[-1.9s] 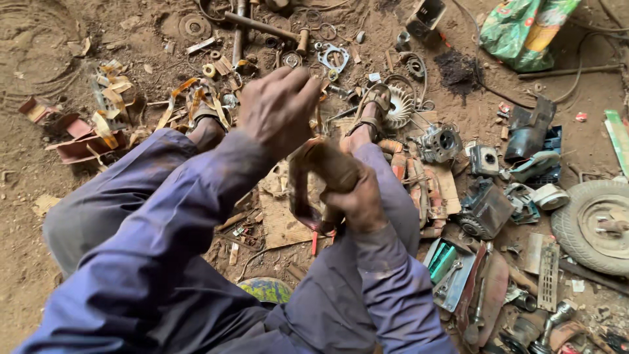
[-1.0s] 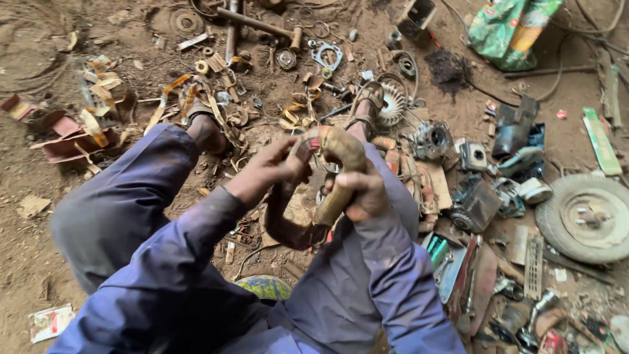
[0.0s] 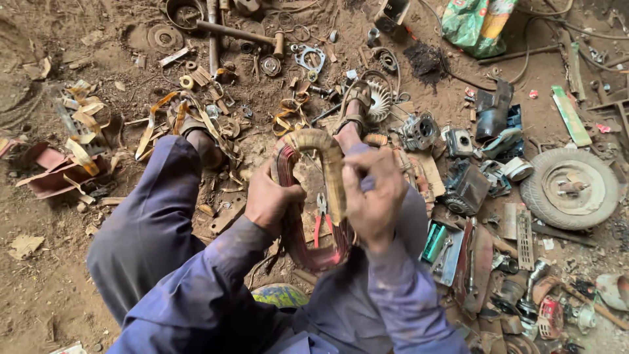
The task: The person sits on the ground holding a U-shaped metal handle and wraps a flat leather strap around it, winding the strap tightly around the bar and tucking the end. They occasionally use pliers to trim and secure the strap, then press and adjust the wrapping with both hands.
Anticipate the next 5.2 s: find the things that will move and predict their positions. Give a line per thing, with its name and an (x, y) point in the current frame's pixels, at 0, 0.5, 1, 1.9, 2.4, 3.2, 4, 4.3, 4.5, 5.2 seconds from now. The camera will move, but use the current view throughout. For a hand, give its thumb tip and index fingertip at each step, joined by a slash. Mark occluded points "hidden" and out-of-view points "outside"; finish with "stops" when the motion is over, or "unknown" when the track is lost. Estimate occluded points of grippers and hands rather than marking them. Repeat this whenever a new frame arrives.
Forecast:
oval copper coil loop, partly tape-wrapped: (312, 199) (284, 177) (288, 184) (297, 177) (288, 198) (297, 217) (307, 241) (279, 204) (275, 192) (271, 191)
left hand: (303, 194)/(298, 168) (286, 172)/(269, 155) (295, 185)/(283, 154) (287, 189)/(275, 170) (278, 207)/(277, 192) (288, 227)/(291, 204) (288, 243)/(300, 212) (277, 218)/(278, 188) (272, 205)/(268, 187) (272, 190)/(254, 173)
right hand: (341, 164)/(344, 151) (281, 166)/(279, 169) (294, 177)/(287, 171) (356, 127)/(353, 140) (326, 146)/(340, 157) (316, 176)/(301, 166) (291, 240)/(284, 242) (308, 149)/(308, 139) (325, 166)/(323, 162) (291, 190)/(292, 197)

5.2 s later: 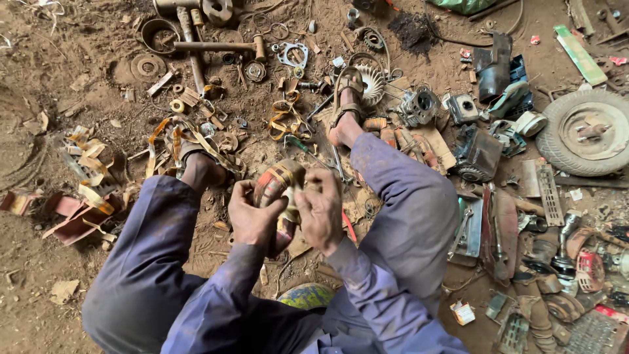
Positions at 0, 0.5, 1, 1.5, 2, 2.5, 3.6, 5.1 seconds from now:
oval copper coil loop, partly tape-wrapped: (280, 199) (310, 223) (263, 198) (284, 213) (295, 214) (307, 196) (404, 212) (325, 159)
long flat yellowish strap: hidden hidden hidden hidden hidden hidden (411, 205) (322, 126)
left hand: (281, 198)/(260, 185) (309, 238)/(301, 215) (254, 209)/(250, 189) (263, 195)/(270, 186) (247, 192)/(266, 193) (293, 197)/(289, 173) (460, 242)/(458, 226) (323, 142)/(306, 140)
right hand: (299, 195)/(301, 201) (318, 138)/(338, 137) (330, 159)/(335, 143) (273, 184)/(274, 178) (292, 198)/(284, 163) (310, 196)/(304, 167) (414, 206)/(393, 201) (320, 168)/(314, 155)

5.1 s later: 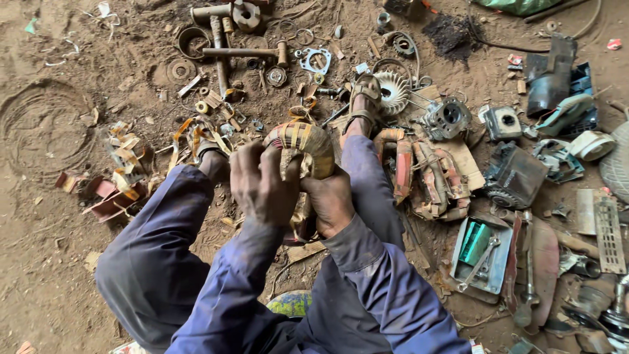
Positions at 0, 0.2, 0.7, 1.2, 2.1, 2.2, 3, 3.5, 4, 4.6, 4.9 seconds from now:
oval copper coil loop, partly tape-wrapped: (303, 172) (303, 175) (291, 189) (301, 184) (286, 198) (291, 199) (311, 164) (315, 159) (317, 161) (315, 160) (313, 166)
long flat yellowish strap: (295, 140) (294, 140) (267, 135) (292, 149) (268, 167) (294, 174) (328, 148) (324, 142) (322, 140) (316, 143) (314, 147)
left hand: (295, 156)/(277, 153) (285, 145)/(279, 138) (247, 116)/(254, 120) (258, 159)/(260, 154) (275, 152)/(282, 155) (278, 172)/(282, 173) (327, 175)/(313, 144) (334, 166)/(322, 160) (318, 165)/(320, 156) (319, 168)/(318, 163) (319, 167)/(318, 167)
right hand: (301, 181)/(299, 166) (301, 180)/(301, 170) (298, 201)/(296, 177) (309, 192)/(307, 172) (297, 205)/(287, 177) (299, 205)/(290, 174) (327, 173)/(322, 166) (324, 165)/(320, 151) (324, 169)/(323, 159) (322, 172)/(321, 161) (317, 178)/(315, 167)

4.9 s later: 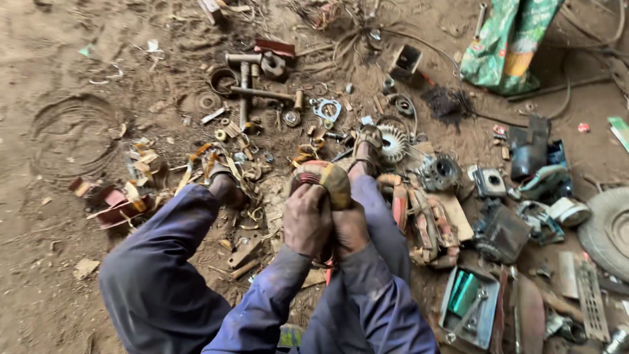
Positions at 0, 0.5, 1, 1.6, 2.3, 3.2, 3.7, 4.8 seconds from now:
oval copper coil loop, partly tape-wrapped: (320, 195) (326, 189) (330, 189) (305, 207) (309, 209) (294, 248) (309, 221) (308, 238)
long flat yellowish strap: (324, 177) (332, 177) (337, 185) (275, 172) (272, 176) (282, 160) (294, 161) (305, 157)
left hand: (326, 195)/(326, 195) (321, 199)/(318, 202) (324, 220)/(321, 222) (236, 126)/(237, 128) (231, 156)/(238, 124) (227, 143)/(231, 129) (311, 207)/(304, 203) (263, 208)/(259, 193)
right hand: (322, 206)/(321, 197) (329, 208)/(327, 194) (336, 200)/(335, 199) (306, 217)/(313, 200) (308, 219)/(317, 199) (306, 232)/(301, 218) (313, 224)/(311, 209) (326, 237)/(323, 215)

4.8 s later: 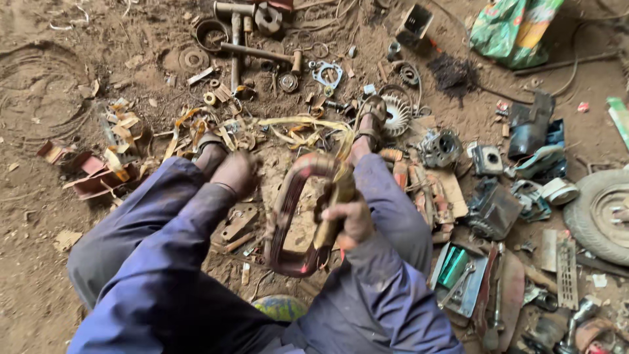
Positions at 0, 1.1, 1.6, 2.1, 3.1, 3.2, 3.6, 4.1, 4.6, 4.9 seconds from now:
oval copper coil loop, partly tape-wrapped: (310, 214) (325, 189) (325, 186) (325, 186) (336, 207) (336, 211) (333, 215) (331, 215) (341, 199) (345, 180)
long flat yellowish strap: (305, 125) (304, 135) (304, 133) (306, 135) (296, 134) (287, 131) (299, 132) (298, 133) (309, 133) (307, 133)
left hand: (259, 179)/(254, 163) (336, 193)/(346, 186) (341, 183)/(344, 162) (341, 191)/(343, 166) (339, 168)/(355, 144) (343, 168)/(357, 144) (355, 170)/(363, 164) (351, 173)/(360, 175) (308, 163)/(316, 154) (343, 191)/(339, 179)
right hand: (330, 214)/(326, 190) (341, 207)/(339, 178) (331, 208)/(334, 191) (328, 209)/(328, 188) (371, 200)/(355, 182) (373, 200)/(355, 181) (371, 205)/(352, 182) (370, 207)/(355, 179) (365, 203)/(365, 176) (349, 197)/(351, 173)

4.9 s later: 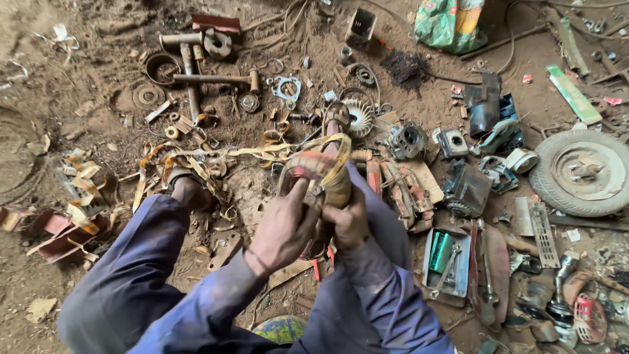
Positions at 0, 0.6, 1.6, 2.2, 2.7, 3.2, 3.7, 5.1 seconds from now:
oval copper coil loop, partly tape-wrapped: (316, 192) (307, 193) (269, 251) (272, 239) stops
red-handled pliers: (319, 264) (319, 264) (319, 264) (319, 264) (320, 250) (297, 274) (239, 268) (245, 288)
long flat yellowish strap: (270, 152) (260, 159) (221, 185) (200, 189) (205, 192) (205, 188) (204, 191) (204, 162)
left hand: (316, 203)/(311, 192) (291, 210)/(284, 219) (266, 235)/(273, 208) (256, 237)/(245, 241) (239, 224)/(235, 227) (231, 221)/(229, 224) (236, 224)/(228, 227) (198, 138)/(201, 133)
right hand: (324, 207)/(322, 182) (313, 216)/(310, 190) (279, 273)/(279, 241) (274, 235)/(265, 220) (319, 196)/(321, 191) (290, 270)/(286, 270) (231, 270)/(227, 261) (245, 298)/(255, 299)

